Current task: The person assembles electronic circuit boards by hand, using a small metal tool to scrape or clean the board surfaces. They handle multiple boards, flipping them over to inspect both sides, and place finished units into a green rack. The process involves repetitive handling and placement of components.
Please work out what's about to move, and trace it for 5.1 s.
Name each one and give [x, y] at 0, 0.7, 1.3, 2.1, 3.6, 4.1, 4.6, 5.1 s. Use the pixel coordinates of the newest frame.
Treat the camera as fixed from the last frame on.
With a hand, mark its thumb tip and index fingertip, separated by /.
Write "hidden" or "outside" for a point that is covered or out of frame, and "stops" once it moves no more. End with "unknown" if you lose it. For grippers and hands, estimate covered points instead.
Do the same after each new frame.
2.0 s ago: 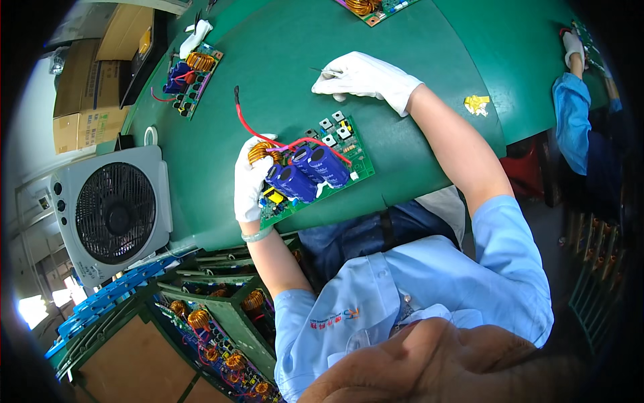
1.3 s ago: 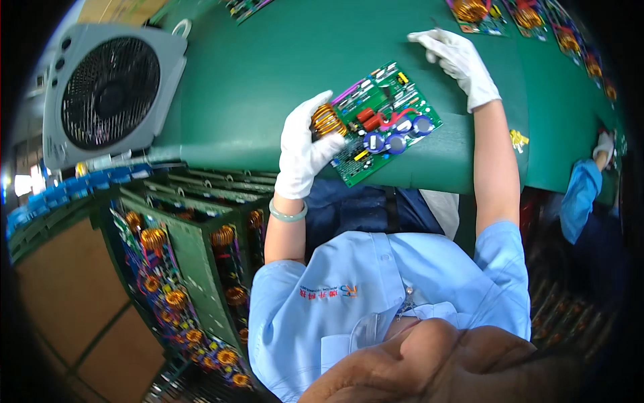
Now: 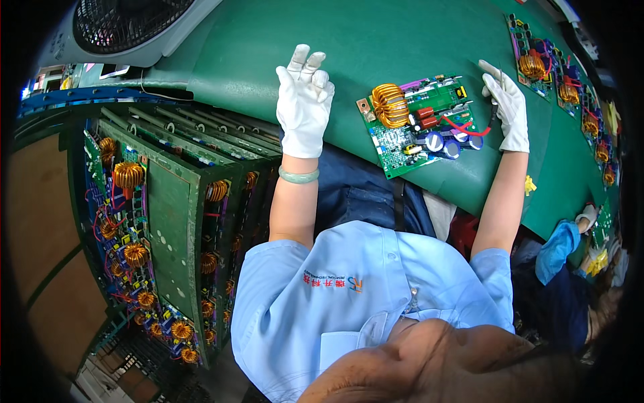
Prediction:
green circuit board with copper coil and blue capacitors: [421, 125] [421, 125] [421, 125] [427, 125] [178, 298] [175, 298] [167, 295] [167, 296]
left hand: [274, 68]/[302, 48] [277, 70]/[303, 50] [278, 66]/[306, 47] [386, 118]/[407, 98] [194, 283]/[173, 293] [192, 269]/[160, 285] [179, 262]/[152, 278] [180, 263]/[153, 281]
right hand: [484, 75]/[481, 63] [481, 74]/[478, 64] [478, 74]/[474, 64] [477, 74]/[471, 63] [480, 61]/[476, 50] stops

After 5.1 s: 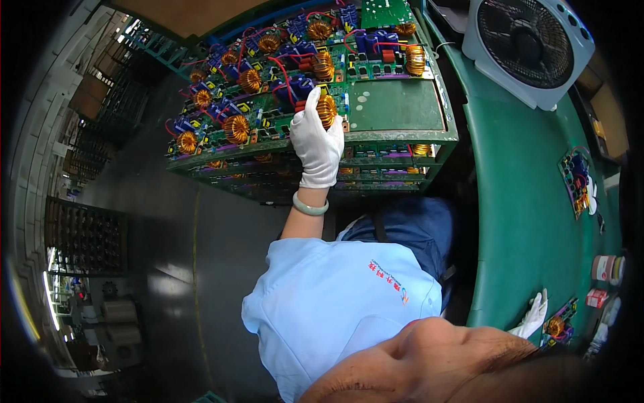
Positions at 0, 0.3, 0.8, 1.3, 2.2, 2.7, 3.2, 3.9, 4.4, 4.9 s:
green circuit board with copper coil and blue capacitors: [560, 323] [560, 323] [560, 323] [560, 323] [560, 323] [562, 324] [531, 277] [533, 283] [541, 293] [537, 292]
small flat metal scraper blade: hidden hidden hidden hidden hidden hidden [546, 285] [537, 289] [540, 300] [531, 304]
left hand: [338, 119]/[317, 91] [334, 120]/[313, 92] [335, 124]/[313, 95] [479, 178]/[483, 170] [513, 244]/[511, 237] [514, 244]/[512, 237] [514, 244]/[531, 230] [510, 246]/[521, 248] [500, 279]/[512, 281] [513, 255]/[513, 257]
right hand: [541, 295]/[545, 289] [540, 295]/[545, 289] [540, 295]/[545, 289] [542, 299]/[548, 294] [541, 302]/[541, 302] [560, 321]/[560, 321] [543, 285]/[546, 277] [526, 286]/[531, 272] [533, 298]/[526, 291] [520, 306]/[513, 307]

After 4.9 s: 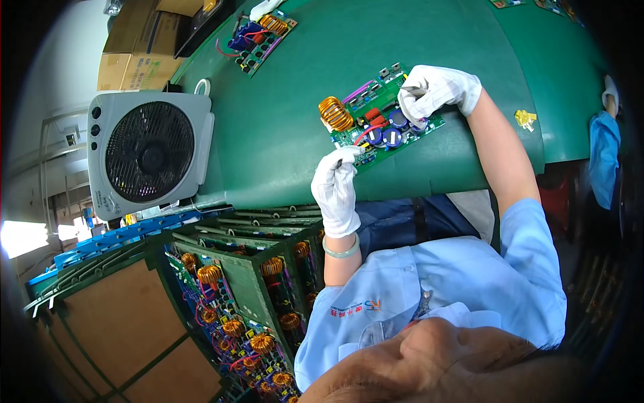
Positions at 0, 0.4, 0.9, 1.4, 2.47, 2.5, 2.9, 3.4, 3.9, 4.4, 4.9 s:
green circuit board with copper coil and blue capacitors: [380, 117] [375, 120] [383, 120] [384, 119] [406, 174] [406, 175] [407, 173] stops
small flat metal scraper blade: [412, 90] [417, 92] [420, 28] [400, 35] [377, 124] [377, 122] [374, 119] [394, 116] [396, 128] [396, 123] [408, 104]
left hand: [348, 160]/[351, 155] [350, 156]/[352, 148] [339, 123]/[333, 107] [361, 129]/[334, 97] [387, 165]/[368, 132] [387, 165]/[368, 132] [385, 164]/[369, 131] [381, 162]/[365, 131] stops
right hand: [415, 121]/[424, 118] [421, 124]/[428, 120] [400, 38]/[393, 48] [388, 47]/[397, 52] [386, 145]/[402, 128] [385, 143]/[401, 127] [382, 138]/[396, 125] [405, 133]/[425, 114] [407, 135]/[415, 125] [407, 132]/[417, 123] [425, 128]/[434, 112]

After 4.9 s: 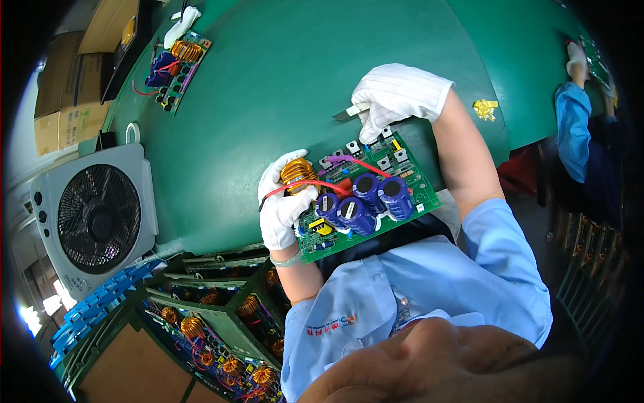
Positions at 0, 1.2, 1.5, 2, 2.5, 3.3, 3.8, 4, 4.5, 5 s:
green circuit board with copper coil and blue capacitors: [362, 195] [358, 197] [357, 197] [345, 200] [340, 193] [350, 184] [360, 185] [339, 153] [340, 145] [341, 145]
small flat metal scraper blade: [346, 114] [356, 116] [352, 118] [339, 144] [352, 126] [354, 86] [373, 66] [380, 58] [365, 44] [368, 45]
left hand: [323, 190]/[301, 154] [320, 192]/[300, 156] [317, 190]/[297, 156] [298, 183]/[289, 157] [298, 175]/[293, 152] [307, 172]/[302, 147] [325, 182]/[303, 147] [315, 169]/[276, 144] [269, 154]/[272, 140] [268, 153]/[271, 139]
right hand: [370, 139]/[378, 116] [366, 137]/[388, 115] [363, 138]/[380, 116] [362, 171]/[365, 153] [369, 159]/[372, 144] [361, 119]/[358, 114] [393, 134]/[367, 113] [364, 92]/[352, 81] [350, 61]/[350, 54] [350, 62]/[349, 55]

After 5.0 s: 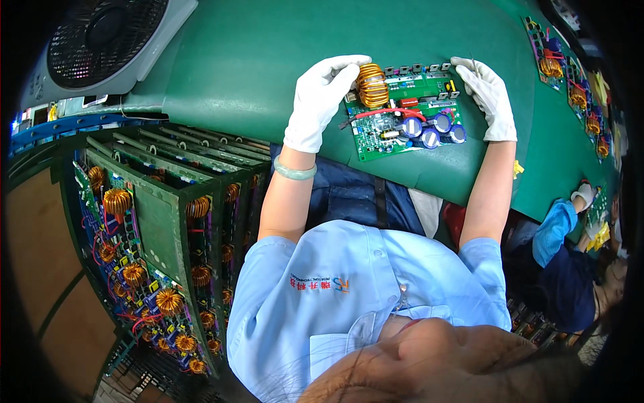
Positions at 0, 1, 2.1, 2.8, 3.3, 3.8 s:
green circuit board with copper coil and blue capacitors: [406, 111] [408, 113] [410, 115] [410, 126] [421, 125] [414, 123]
small flat metal scraper blade: [475, 68] [472, 70] [474, 67] [472, 70] [454, 95] [428, 128]
left hand: [351, 67]/[360, 60] [371, 103]/[379, 64] [383, 145]/[375, 111] [363, 147]/[369, 135] [359, 145]/[364, 132] [365, 147]/[373, 135]
right hand: [457, 66]/[453, 61] [455, 70]/[453, 66] [454, 65]/[451, 63] [455, 73]/[458, 64] [450, 119]/[436, 87] [433, 136]/[422, 108]

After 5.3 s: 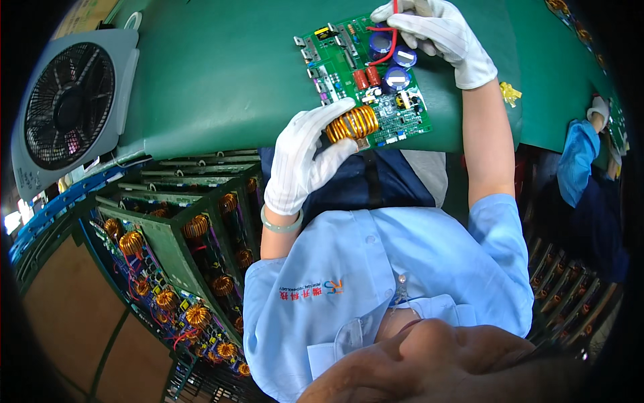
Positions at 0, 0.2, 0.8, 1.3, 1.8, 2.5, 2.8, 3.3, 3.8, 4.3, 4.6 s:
green circuit board with copper coil and blue capacitors: [363, 83] [362, 83] [362, 84] [366, 83] [323, 65] [314, 66] stops
small flat metal scraper blade: hidden [411, 8] [417, 11] hidden hidden [384, 140] [383, 141] [373, 140] [375, 135] [372, 132] [374, 129]
left hand: [352, 147]/[346, 105] [359, 148]/[351, 98] [340, 148]/[348, 101] [360, 142]/[363, 99] [345, 107]/[320, 72] [352, 113]/[345, 79] [355, 113]/[349, 79] [351, 111]/[349, 79] stops
right hand: [386, 22]/[378, 21] [380, 25]/[375, 24] [386, 29]/[378, 24] [395, 18]/[372, 12] outside [387, 152]/[392, 122] [381, 155]/[391, 132] [378, 153]/[381, 134] [381, 149]/[384, 130] [380, 149]/[383, 130] [382, 144]/[385, 126]

